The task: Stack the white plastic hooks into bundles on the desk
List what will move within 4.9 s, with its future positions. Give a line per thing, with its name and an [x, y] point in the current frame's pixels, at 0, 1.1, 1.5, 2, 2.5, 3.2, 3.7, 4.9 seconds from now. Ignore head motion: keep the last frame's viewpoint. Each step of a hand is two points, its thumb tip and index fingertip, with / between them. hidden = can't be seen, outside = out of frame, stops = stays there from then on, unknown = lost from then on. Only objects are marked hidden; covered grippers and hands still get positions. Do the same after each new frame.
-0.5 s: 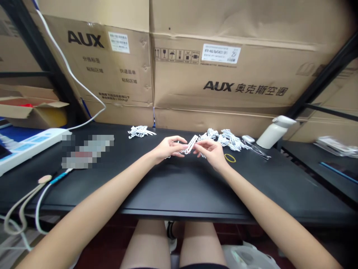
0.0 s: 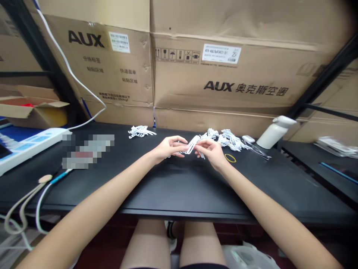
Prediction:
bundle of white plastic hooks: [192, 145] [191, 147] [192, 147] [191, 148] [191, 148] [188, 151] [175, 131] [180, 138]
left hand: [189, 149]/[188, 144] [191, 149]/[188, 146] [190, 150]/[188, 145] [190, 148]/[188, 146] [191, 148]/[189, 146] [192, 152]/[192, 153] [180, 131]/[177, 131] [184, 138]/[182, 137]
right hand: [195, 147]/[196, 146] [194, 147]/[197, 147] [194, 148]/[196, 148] [193, 148]/[193, 150] [193, 149]/[192, 153] [189, 154]/[190, 158] [187, 157]/[184, 147] [183, 165]/[179, 150]

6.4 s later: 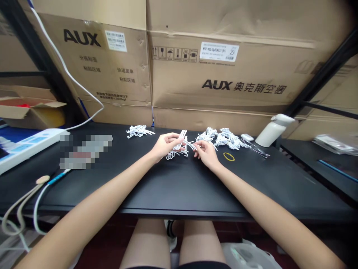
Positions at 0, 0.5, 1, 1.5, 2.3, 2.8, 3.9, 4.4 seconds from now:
white plastic hook: [191, 146] [192, 143] [194, 139] [194, 142] [188, 150] [191, 152] [194, 151] [197, 147]
left hand: [185, 140]/[183, 139] [185, 140]/[183, 139] [183, 137]/[182, 137] [181, 134]/[181, 136] stops
right hand: [193, 145]/[194, 147] [196, 140]/[198, 144] [200, 138]/[202, 140] [198, 139]/[200, 143] [194, 149]/[196, 151] [196, 152]/[199, 149] [198, 153]/[192, 147] [195, 147]/[194, 147]

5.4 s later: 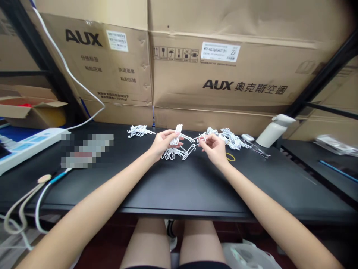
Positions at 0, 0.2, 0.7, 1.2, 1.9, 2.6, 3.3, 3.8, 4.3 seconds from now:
bundle of white plastic hooks: [177, 134] [178, 135] [181, 137] [181, 137] [187, 142] [190, 150] [190, 153] [191, 158] [189, 162]
white plastic hook: [196, 143] [196, 144] [210, 135] [204, 142] [194, 147] hidden hidden hidden hidden
left hand: [181, 133]/[181, 135] [181, 133]/[181, 134] [184, 136]/[183, 136] [185, 138]/[183, 137] [190, 147]/[188, 141] [193, 153]/[194, 148] [194, 154]/[194, 151] [195, 158]/[195, 154] [194, 165]/[196, 163]
right hand: [199, 141]/[204, 143] [195, 145]/[199, 146] [208, 135]/[215, 136] [208, 133]/[209, 136] [199, 140]/[202, 144] [195, 147]/[195, 141] [194, 146]/[195, 141] [190, 147]/[191, 150] [189, 151]/[191, 156]

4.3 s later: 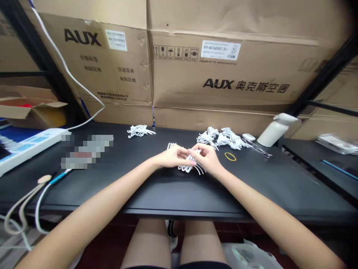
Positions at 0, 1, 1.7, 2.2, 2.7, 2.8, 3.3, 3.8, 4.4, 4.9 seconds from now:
bundle of white plastic hooks: [189, 162] [186, 146] [177, 134] [181, 135] [180, 135] [181, 134] [185, 141] [187, 143] stops
white plastic hook: hidden hidden [192, 142] [197, 135] [200, 135] [199, 134] [194, 143] stops
left hand: [195, 165]/[196, 163] [193, 146]/[193, 149] [181, 131]/[183, 135] [187, 137]/[186, 136] [186, 136]/[185, 135] [186, 137]/[185, 136] [190, 143]/[190, 138] [191, 147]/[192, 143] [192, 144]/[193, 145] [192, 144]/[193, 146]
right hand: [189, 151]/[191, 156] [190, 153]/[191, 154] [195, 146]/[198, 146] [199, 140]/[201, 143] [201, 138]/[202, 136] [200, 139]/[201, 137] [195, 141]/[192, 140] [193, 145]/[192, 145] stops

